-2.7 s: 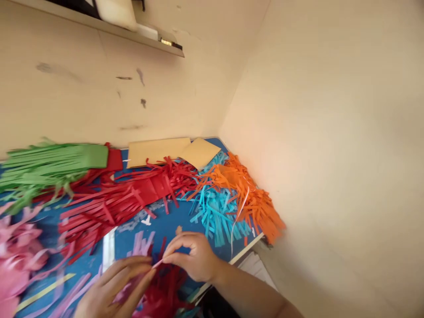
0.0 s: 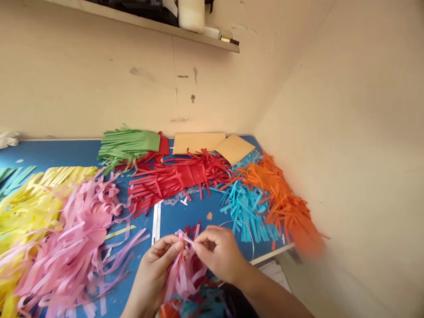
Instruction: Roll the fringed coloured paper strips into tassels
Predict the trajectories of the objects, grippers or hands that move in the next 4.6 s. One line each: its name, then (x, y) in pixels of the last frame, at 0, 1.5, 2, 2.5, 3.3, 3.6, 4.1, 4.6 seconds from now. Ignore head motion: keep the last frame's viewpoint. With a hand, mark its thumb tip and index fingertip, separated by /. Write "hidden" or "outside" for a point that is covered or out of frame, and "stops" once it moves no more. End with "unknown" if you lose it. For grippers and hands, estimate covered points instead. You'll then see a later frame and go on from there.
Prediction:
yellow fringed paper strip: hidden hidden hidden outside outside outside (135, 191) (197, 216)
thin white string: (244, 228) hidden hidden hidden hidden hidden (273, 202) (273, 202)

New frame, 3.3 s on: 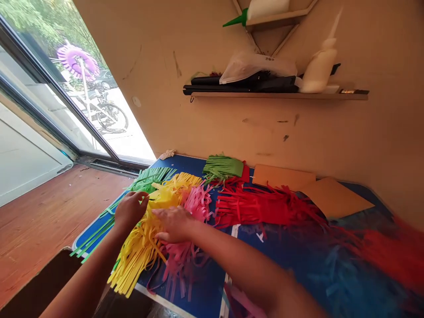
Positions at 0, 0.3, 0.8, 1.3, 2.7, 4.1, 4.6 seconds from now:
yellow fringed paper strip: (156, 201) (144, 188) (241, 206) (275, 256) (270, 246) (265, 246) (264, 242)
left hand: (147, 195)/(145, 195) (121, 163)/(121, 165) (236, 225)/(245, 219) (274, 282)/(288, 277) (270, 264)/(274, 267) (252, 238)/(252, 237) (251, 244)/(251, 246)
right hand: (156, 240)/(156, 214) (156, 254)/(162, 225) (266, 198)/(235, 191) (364, 296)/(361, 274) (294, 287)/(290, 281) (277, 242)/(277, 242) (279, 256)/(273, 244)

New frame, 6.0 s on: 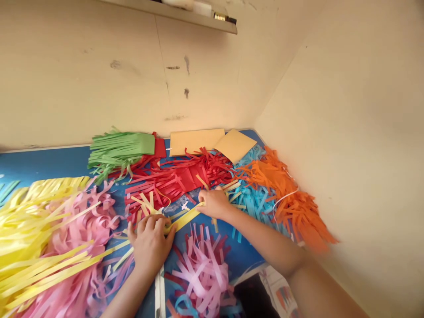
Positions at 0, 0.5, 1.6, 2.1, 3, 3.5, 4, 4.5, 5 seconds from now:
yellow fringed paper strip: (187, 218) (185, 214) (191, 219) (191, 217) (193, 220) (195, 219) (187, 230) (181, 289) (164, 295)
left hand: (173, 223)/(171, 224) (181, 222)/(180, 221) (179, 222)/(175, 226) (178, 224)/(185, 224) (179, 227)/(179, 228) (180, 224)/(189, 222) (178, 233)/(183, 230) (150, 276)/(158, 271) (150, 275)/(158, 267)
right hand: (197, 207)/(200, 203) (192, 212)/(196, 213) (203, 211)/(207, 211) (199, 217)/(201, 217) (203, 217)/(206, 215) (201, 215)/(203, 216) (189, 229)/(192, 226) (154, 282)/(163, 264) (151, 274)/(154, 256)

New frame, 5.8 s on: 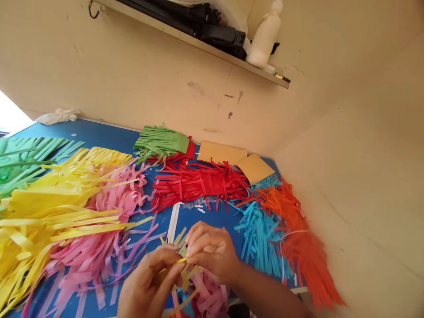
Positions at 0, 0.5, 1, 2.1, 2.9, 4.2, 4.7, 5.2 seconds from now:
yellow fringed paper strip: (184, 269) (156, 267) (175, 253) (197, 235) (203, 237) hidden hidden hidden
thin white string: (284, 238) (284, 238) (284, 238) (284, 238) (284, 238) (284, 238) (285, 227) (215, 242)
left hand: (181, 263)/(181, 268) (159, 230)/(156, 239) (196, 216)/(195, 214) (209, 225)/(208, 226) (213, 236)/(211, 233) unknown
right hand: (186, 264)/(186, 266) (184, 208)/(185, 207) (205, 203)/(202, 201) (211, 223)/(211, 221) (215, 229)/(216, 233) (261, 224)/(260, 221) (305, 204)/(308, 205) (238, 238)/(233, 250)

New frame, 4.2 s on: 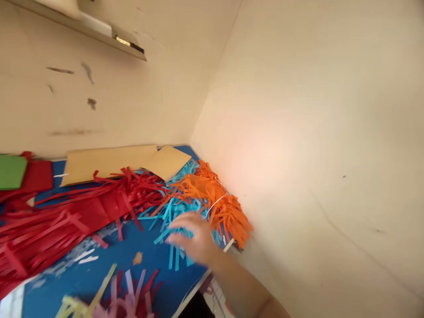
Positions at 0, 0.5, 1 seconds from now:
thin white string: (212, 206) (211, 207) (119, 298)
right hand: (173, 230)/(172, 228) (218, 180)/(221, 179) (122, 289)/(122, 308)

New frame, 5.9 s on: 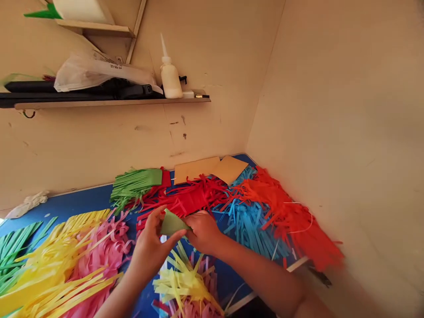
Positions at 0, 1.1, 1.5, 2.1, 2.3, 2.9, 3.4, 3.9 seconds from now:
light green fringed paper strip: (172, 224) (168, 245) (199, 243) (188, 241) (190, 241) (192, 241) (190, 239) (189, 236)
left hand: (177, 225)/(166, 209) (145, 268)/(156, 247) (184, 262)/(192, 247) (175, 247)/(176, 246) (177, 242)/(176, 248) (178, 240)/(175, 246) (182, 243)/(184, 246) (178, 243)/(181, 240)

